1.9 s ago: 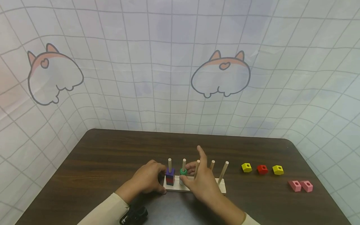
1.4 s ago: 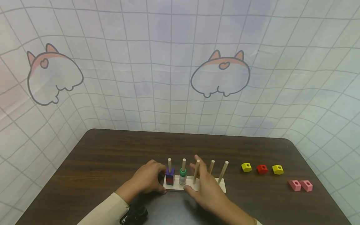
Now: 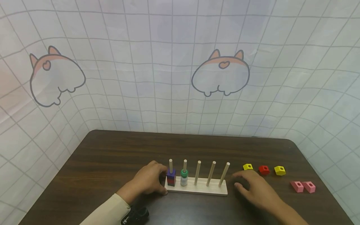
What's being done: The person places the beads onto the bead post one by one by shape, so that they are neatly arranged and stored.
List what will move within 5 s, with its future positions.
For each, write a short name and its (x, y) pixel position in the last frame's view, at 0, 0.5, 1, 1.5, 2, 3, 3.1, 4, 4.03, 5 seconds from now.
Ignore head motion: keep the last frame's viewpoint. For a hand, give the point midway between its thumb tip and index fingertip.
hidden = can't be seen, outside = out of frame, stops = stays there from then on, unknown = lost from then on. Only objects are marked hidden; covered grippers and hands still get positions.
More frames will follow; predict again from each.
yellow polygon bead: (248, 167) (248, 167) (246, 164) (242, 158) (236, 152) (217, 149) (215, 149) (202, 155) (202, 155) (201, 161)
right hand: (231, 177) (241, 163) (241, 161) (238, 156) (232, 151) (214, 147) (212, 147) (200, 152) (200, 153) (203, 150)

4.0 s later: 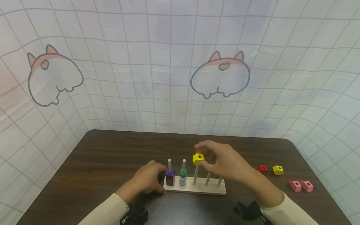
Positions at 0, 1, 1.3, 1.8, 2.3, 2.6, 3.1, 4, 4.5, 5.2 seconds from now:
yellow polygon bead: (199, 159) (198, 164) (197, 169) (196, 178) (195, 180) stops
right hand: (197, 155) (200, 153) (203, 156) (202, 164) (201, 166) (201, 168) (206, 180) (241, 175) (253, 165) (252, 167)

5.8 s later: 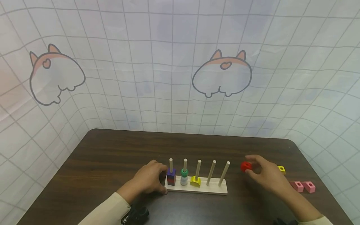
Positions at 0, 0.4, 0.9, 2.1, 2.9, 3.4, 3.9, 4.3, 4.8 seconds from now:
red polygon bead: (246, 166) (242, 160) (237, 154) (209, 154) (199, 161) (198, 168) (197, 177) stops
right hand: (243, 162) (239, 157) (234, 152) (208, 154) (199, 158) (203, 157) (203, 164) (203, 169) (208, 182)

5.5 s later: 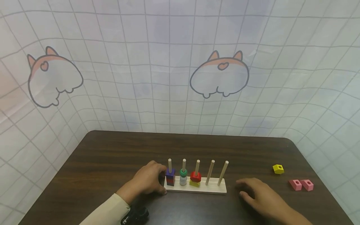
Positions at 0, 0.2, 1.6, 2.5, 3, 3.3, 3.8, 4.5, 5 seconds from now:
yellow polygon bead: (278, 169) (278, 169) (277, 169) (255, 164) (244, 161) (238, 156) (227, 152) (208, 155) (199, 158)
right hand: (235, 184) (243, 178) (273, 166) (252, 160) (242, 156) (236, 153) (226, 151) (208, 154) (200, 155)

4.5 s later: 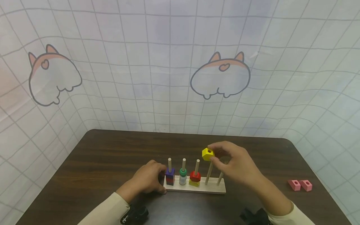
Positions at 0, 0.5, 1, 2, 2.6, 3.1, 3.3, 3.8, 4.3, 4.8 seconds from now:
yellow polygon bead: (208, 154) (199, 157) (198, 162) (196, 173) stops
right hand: (208, 153) (200, 155) (199, 157) (203, 160) (209, 183) (232, 190) (243, 188) (271, 182) (283, 179) (284, 180)

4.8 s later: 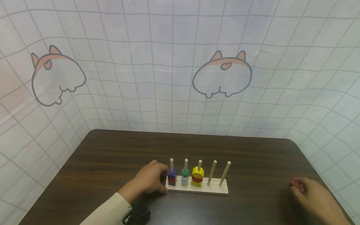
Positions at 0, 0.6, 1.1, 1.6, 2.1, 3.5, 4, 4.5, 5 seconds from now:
pink rectangular bead: (296, 185) (288, 182) (276, 180) (262, 175) (248, 165) (218, 157) (213, 164) (211, 173) (208, 183)
right hand: (287, 180) (281, 179) (271, 177) (259, 173) (246, 164) (217, 158) (213, 163) (212, 171) (209, 180)

